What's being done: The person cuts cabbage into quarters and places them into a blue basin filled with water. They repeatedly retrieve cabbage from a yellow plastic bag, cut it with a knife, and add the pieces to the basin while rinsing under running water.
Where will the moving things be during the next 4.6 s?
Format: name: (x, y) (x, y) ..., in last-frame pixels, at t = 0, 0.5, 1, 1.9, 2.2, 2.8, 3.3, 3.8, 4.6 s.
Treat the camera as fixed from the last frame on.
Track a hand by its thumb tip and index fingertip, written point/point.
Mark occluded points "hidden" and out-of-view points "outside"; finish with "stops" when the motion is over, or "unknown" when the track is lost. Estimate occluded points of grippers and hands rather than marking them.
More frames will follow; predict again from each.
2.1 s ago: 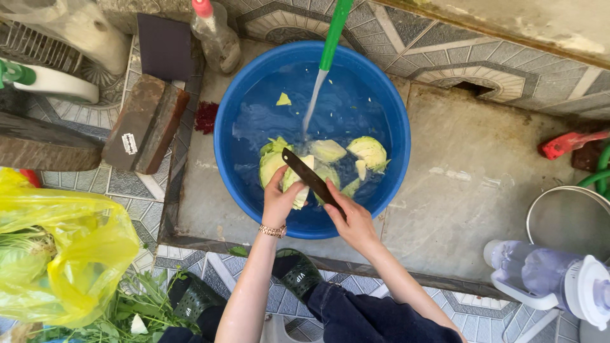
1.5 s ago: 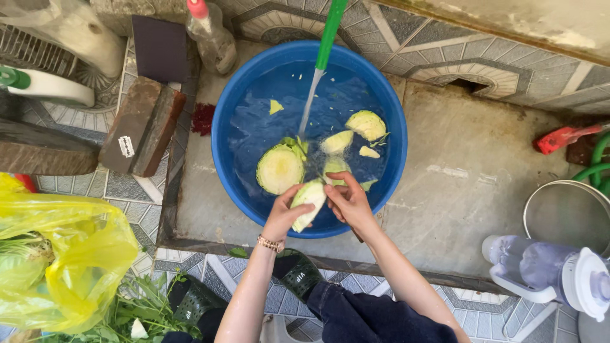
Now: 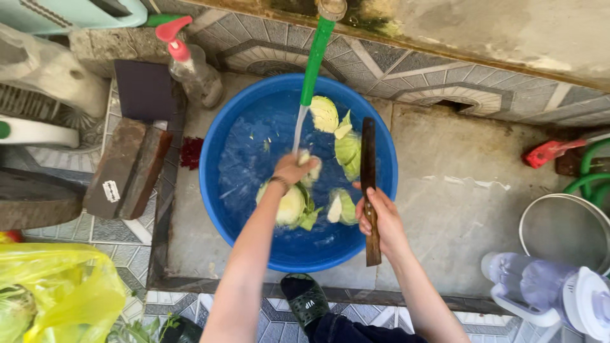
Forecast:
knife with wooden handle: (370, 191) (348, 195) (321, 216) (316, 242) (278, 203) (288, 201) (309, 207) (279, 242) (273, 229)
cabbage wedge: (308, 167) (263, 173) (263, 173) hidden hidden hidden hidden hidden hidden
cabbage half: (288, 204) (288, 204) (282, 203) (259, 193) (261, 191) (271, 197) (249, 214) (239, 220) (246, 221)
left hand: (313, 160)/(306, 153) (276, 203)/(246, 172) (275, 204)/(262, 194) (246, 191)/(247, 190) (249, 191)/(251, 190) (257, 197)/(270, 196) (239, 199)/(262, 195) (237, 202)/(238, 195) (237, 200)/(255, 192)
right hand: (372, 190)/(356, 185) (335, 207)/(339, 191) (317, 234)/(322, 217) (311, 247)/(321, 240) (292, 221)/(301, 214) (299, 212)/(302, 208) (303, 211)/(309, 212) (304, 267)/(295, 245) (289, 245)/(282, 217)

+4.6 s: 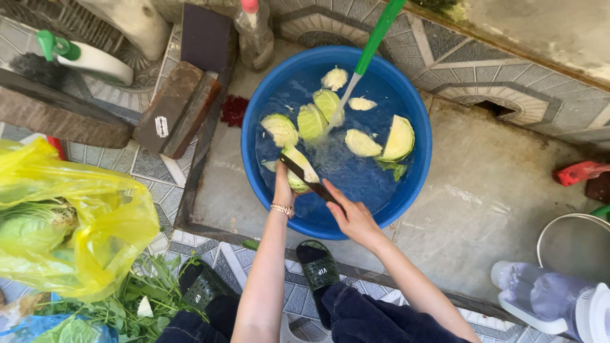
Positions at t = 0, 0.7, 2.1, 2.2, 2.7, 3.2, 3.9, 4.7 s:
knife with wooden handle: (315, 187) (332, 188) (342, 171) (344, 172) (394, 154) (398, 109) (347, 155) (324, 158)
cabbage half: (298, 169) (308, 179) (373, 126) stops
cabbage quarter: (397, 139) (397, 139) (397, 139) (397, 139) (397, 139) (381, 123) (321, 156) (327, 179)
cabbage core piece: hidden (321, 173) (316, 178) (311, 164) (222, 206) (127, 305) stops
left hand: (279, 159)/(295, 157) (295, 166)/(309, 163) (319, 177)/(321, 173) (306, 171)/(305, 160) (213, 209)/(212, 202) (247, 210)/(235, 194) (326, 181)/(304, 150) (331, 202)/(316, 167)
right hand: (328, 204)/(326, 177) (328, 185)/(325, 164) (348, 171)/(341, 168) (355, 174)/(344, 183) (372, 164)/(378, 166) (367, 121)/(373, 122) (355, 178)/(359, 157) (337, 180)/(342, 153)

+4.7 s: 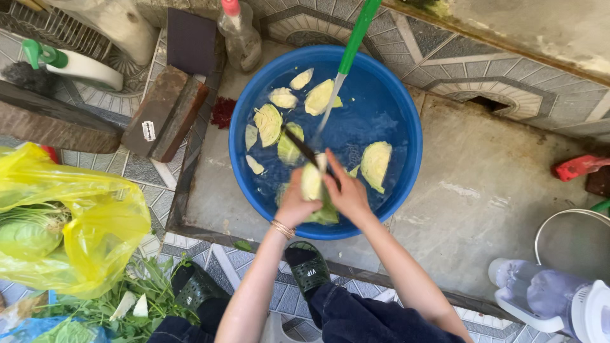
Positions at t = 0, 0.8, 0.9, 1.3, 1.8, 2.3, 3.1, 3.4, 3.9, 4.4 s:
knife with wooden handle: (313, 158) (374, 148) (372, 154) (373, 167) (323, 162) (268, 192) (284, 181) (282, 171) (287, 177) (324, 164)
cabbage quarter: (312, 180) (298, 157) (298, 157) (298, 157) (298, 157) (298, 157) (298, 157) hidden hidden hidden
small whole cabbage: (30, 235) (30, 235) (30, 235) (30, 235) (30, 235) (30, 235) (37, 238) (28, 247) outside (284, 166)
left hand: (321, 202)/(306, 168) (322, 168)/(325, 156) (338, 165)/(332, 150) (333, 177)/(331, 172) (283, 189)/(279, 168) (107, 300)/(109, 282) (74, 240)/(6, 242) (63, 240)/outside outside (283, 166)/(264, 153)
right hand: (326, 180)/(330, 153) (370, 151)/(360, 147) (367, 157)/(358, 153) (361, 174)/(360, 167) (310, 183)/(309, 175) (265, 204)/(260, 190) (284, 197)/(283, 183) (288, 194)/(287, 172) (283, 191)/(286, 184) (320, 178)/(325, 170)

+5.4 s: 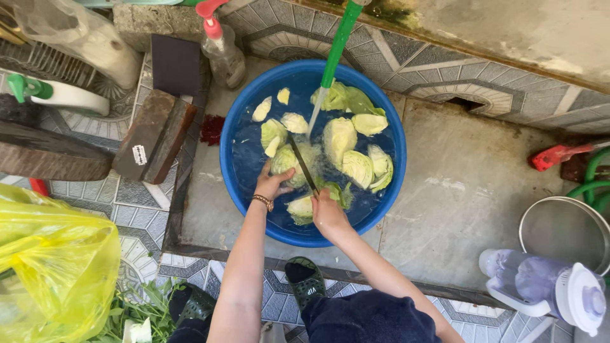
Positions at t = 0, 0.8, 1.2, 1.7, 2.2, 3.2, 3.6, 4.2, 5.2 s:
knife with wooden handle: (309, 177) (306, 172) hidden hidden hidden (329, 173) (323, 179) (316, 196) (312, 191)
small whole cabbage: (292, 165) (293, 159) (291, 154) (292, 148) (286, 157) (283, 162) (289, 160) (293, 161) (286, 170)
left hand: (293, 169)/(278, 155) (296, 166)/(275, 157) (301, 161)/(267, 152) (302, 148)/(271, 144) (294, 159)/(265, 161) (276, 166)/(272, 154) (296, 179)/(275, 153) (289, 180)/(277, 155) (298, 180)/(281, 163)
right hand: (313, 198)/(321, 195) (308, 187)/(315, 185) (299, 171)/(305, 168) (308, 185)/(307, 183) (305, 185)/(305, 171) (326, 180)/(329, 180) (331, 200)/(339, 194) (325, 218)/(333, 213) (315, 205)/(323, 200)

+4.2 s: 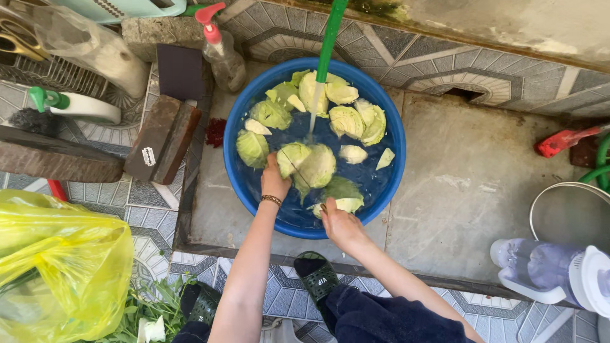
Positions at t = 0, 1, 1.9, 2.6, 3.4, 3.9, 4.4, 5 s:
knife with wooden handle: (313, 191) (311, 188) (297, 195) (288, 178) (282, 168) (331, 133) (341, 158) (314, 178)
small whole cabbage: (292, 159) (291, 170) (278, 177) (286, 174) (284, 190) (261, 169) stops
cabbage quarter: hidden (320, 154) (320, 154) (320, 154) (320, 154) (313, 162) (312, 166) (302, 160)
left hand: (288, 177)/(275, 154) (295, 176)/(278, 160) (291, 179)/(268, 160) (297, 181)/(276, 164) (285, 181)/(277, 167) (176, 258)/(163, 241) (319, 183)/(312, 165) (310, 171)/(291, 152)
right hand: (323, 212)/(330, 207) (314, 201)/(322, 195) (314, 212)/(309, 198) (301, 187)/(304, 168) (300, 189)/(297, 170) (320, 159)/(335, 143) (325, 175)/(326, 163) (328, 197)/(325, 182)

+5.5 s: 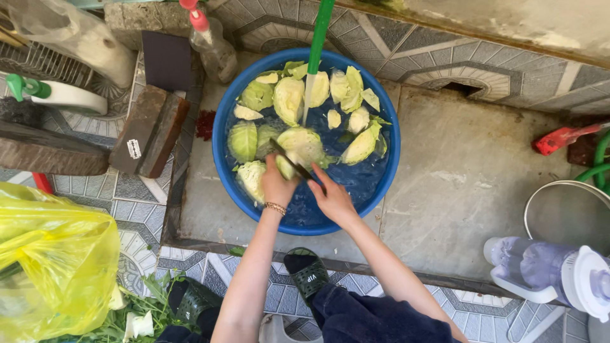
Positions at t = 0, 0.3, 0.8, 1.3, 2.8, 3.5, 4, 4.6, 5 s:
knife with wooden handle: (300, 171) (304, 180) (313, 163) (366, 170) (326, 161) (305, 166) (300, 162) (300, 167) (316, 170)
cabbage half: (301, 146) (301, 146) (301, 146) (301, 146) (297, 163) (292, 152) (289, 149) (277, 154) (290, 169)
cabbage quarter: (289, 165) (289, 174) (296, 184) (291, 195) stops
left hand: (302, 174)/(282, 155) (299, 180)/(280, 163) (305, 196)/(279, 159) (332, 156)/(337, 144) (304, 177)/(279, 149) (295, 173)/(279, 157) (295, 172)/(277, 160) (287, 169)/(266, 155) (289, 180)/(256, 161)
right hand: (310, 179)/(312, 161) (313, 188)/(315, 166) (327, 175)/(322, 165) (373, 167)/(363, 171) (331, 191)/(334, 170) (315, 191)/(322, 185) (309, 181)/(315, 176) (311, 190)/(314, 180) (316, 182)/(319, 176)

